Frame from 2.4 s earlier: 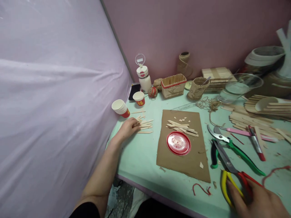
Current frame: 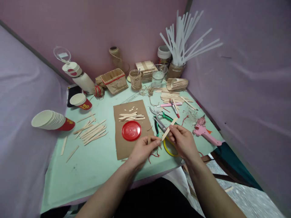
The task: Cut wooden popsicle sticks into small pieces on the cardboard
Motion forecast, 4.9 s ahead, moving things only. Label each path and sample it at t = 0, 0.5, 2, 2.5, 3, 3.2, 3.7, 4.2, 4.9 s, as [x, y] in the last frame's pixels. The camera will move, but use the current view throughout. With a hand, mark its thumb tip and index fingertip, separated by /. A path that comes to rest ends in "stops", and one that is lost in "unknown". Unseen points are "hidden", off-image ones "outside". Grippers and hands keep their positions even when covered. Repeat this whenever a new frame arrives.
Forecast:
scissors with red and yellow handles: [166, 133] [166, 133] [178, 129] [169, 148] [166, 154] [168, 156] [178, 167] [182, 153] [170, 141]
wooden popsicle stick: [169, 130] [157, 142] [156, 162] [151, 148] [151, 151] [153, 151] [164, 162] [163, 158] [150, 142]
short pointed popsicle stick: hidden [149, 147] hidden [139, 143] [141, 148] [143, 149] [154, 152] [152, 149] [139, 140]
left hand: [162, 139]/[160, 143] [158, 145]/[157, 147] [146, 143]/[150, 142] [152, 140]/[151, 139] [155, 142]/[155, 144] [158, 145]/[158, 147] [171, 153]/[167, 156] [166, 145]/[164, 147] [148, 133]/[147, 133]
right hand: [169, 125]/[170, 132] [156, 140]/[158, 148] [164, 144]/[168, 147] [167, 165]/[169, 148] [165, 171]/[166, 155] [166, 173]/[167, 158] [175, 176]/[179, 174] [175, 157]/[182, 163] [154, 153]/[163, 150]

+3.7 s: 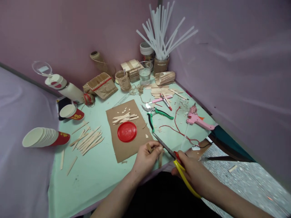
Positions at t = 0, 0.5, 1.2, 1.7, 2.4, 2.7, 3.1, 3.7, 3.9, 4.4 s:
scissors with red and yellow handles: [175, 158] [176, 144] [163, 135] [174, 121] [169, 126] [166, 119] [160, 116] [159, 118] [159, 117] [164, 131]
wooden popsicle stick: [161, 156] [159, 152] [145, 139] [150, 126] [153, 149] [152, 142] [152, 147] [154, 148] [153, 148] [144, 133]
short pointed popsicle stick: [150, 148] [147, 146] [133, 140] [138, 146] [149, 153] [150, 154] [152, 151] [154, 151] [153, 150] [144, 134]
left hand: [165, 146]/[163, 150] [160, 140]/[158, 142] [141, 131]/[141, 131] [136, 133]/[140, 131] [153, 139]/[161, 143] [153, 136]/[160, 139] [154, 136]/[161, 137] [155, 136]/[158, 138] [154, 135]/[158, 137] [139, 125]/[143, 123]
right hand: [173, 168]/[177, 165] [170, 149]/[178, 154] [149, 149]/[159, 145] [158, 129]/[167, 128] [158, 136]/[165, 132] [155, 129]/[163, 126] [150, 129]/[158, 123] [150, 132]/[157, 126] [150, 130]/[157, 125] [147, 142]/[156, 137]

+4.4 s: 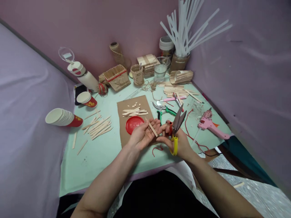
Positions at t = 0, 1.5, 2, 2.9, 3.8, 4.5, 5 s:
scissors with red and yellow handles: [176, 130] [172, 126] [178, 123] [171, 142] [187, 163] [187, 140] [169, 126]
wooden popsicle stick: [153, 129] [159, 131] [161, 132] [149, 134] [164, 147] [165, 144] [130, 111]
left hand: [149, 121]/[153, 119] [158, 134]/[160, 126] [159, 135]/[157, 122] [151, 135]/[157, 137] [170, 149]/[172, 158] [168, 144]/[169, 148] [128, 113]/[130, 113]
right hand: [156, 138]/[165, 134] [160, 131]/[168, 130] [162, 131]/[170, 128] [168, 159]/[172, 141] [182, 169]/[188, 169] [178, 142]/[188, 147] [167, 130]/[173, 131]

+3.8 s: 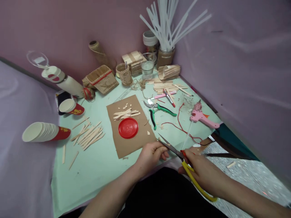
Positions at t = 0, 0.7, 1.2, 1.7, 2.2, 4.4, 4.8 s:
scissors with red and yellow handles: [183, 159] [181, 136] [162, 124] [163, 124] [162, 124] [161, 123] [157, 122]
wooden popsicle stick: [160, 147] [160, 145] [120, 115] hidden hidden hidden hidden
short pointed popsicle stick: hidden hidden hidden hidden hidden [88, 136] [124, 139]
wooden popsicle stick: hidden hidden hidden hidden hidden [97, 138] [132, 135]
left hand: [166, 148]/[168, 157] [163, 144]/[164, 148] [119, 117]/[121, 117] [126, 113]/[127, 113] [127, 114]/[129, 114] [96, 129]/[99, 132] [132, 133]/[132, 135]
right hand: [179, 166]/[185, 164] [173, 139]/[183, 143] [161, 128]/[167, 128] [160, 128]/[167, 129] [160, 128]/[167, 129] [163, 131]/[165, 125] [151, 130]/[151, 127]

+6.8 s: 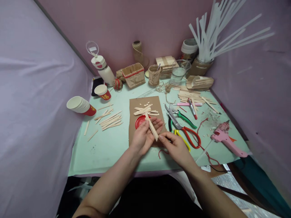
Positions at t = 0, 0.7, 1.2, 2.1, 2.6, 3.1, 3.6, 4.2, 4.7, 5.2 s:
wooden popsicle stick: [152, 127] [152, 127] [152, 126] [152, 126] [153, 127] [153, 127] [152, 128] [161, 126] [158, 127] [155, 131]
left hand: [149, 120]/[155, 118] [149, 117]/[155, 120] [148, 116]/[153, 119] [149, 117]/[151, 120] [149, 118]/[154, 122] [147, 118]/[151, 121] [148, 121]/[154, 124] [160, 121]/[161, 119] [157, 119]/[157, 119] [157, 125]/[157, 124]
right hand: [159, 136]/[159, 142] [159, 138]/[160, 145] [160, 136]/[159, 140] [161, 138]/[159, 139] [160, 138]/[160, 140] [163, 141]/[161, 137] [161, 139]/[158, 137] [166, 136]/[166, 139] [167, 139]/[165, 137] [180, 137]/[185, 134]

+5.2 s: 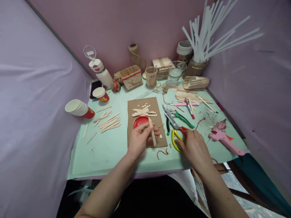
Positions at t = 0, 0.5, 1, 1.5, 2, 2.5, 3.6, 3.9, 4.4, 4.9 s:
scissors with red and yellow handles: [177, 128] [184, 132] [179, 152] [182, 158] [205, 195] [205, 199] [178, 130] [179, 130] [181, 132] [183, 134]
wooden popsicle stick: [152, 132] [154, 140] [160, 145] [164, 148] [179, 178] [178, 183] [141, 111] hidden hidden hidden
left hand: [154, 125]/[154, 125] [158, 136]/[160, 137] [162, 145]/[168, 146] [166, 149]/[169, 156] [192, 177]/[188, 181] [194, 182]/[188, 185] [139, 114]/[140, 112] [143, 111]/[145, 110] [137, 112]/[141, 110] [99, 123]/[100, 124]
right hand: [178, 137]/[183, 134] [182, 142]/[187, 135] [181, 169]/[181, 149] [178, 172]/[185, 162] [196, 201]/[195, 200] [197, 203]/[192, 206] [177, 133]/[181, 136] [177, 134]/[181, 137] unknown

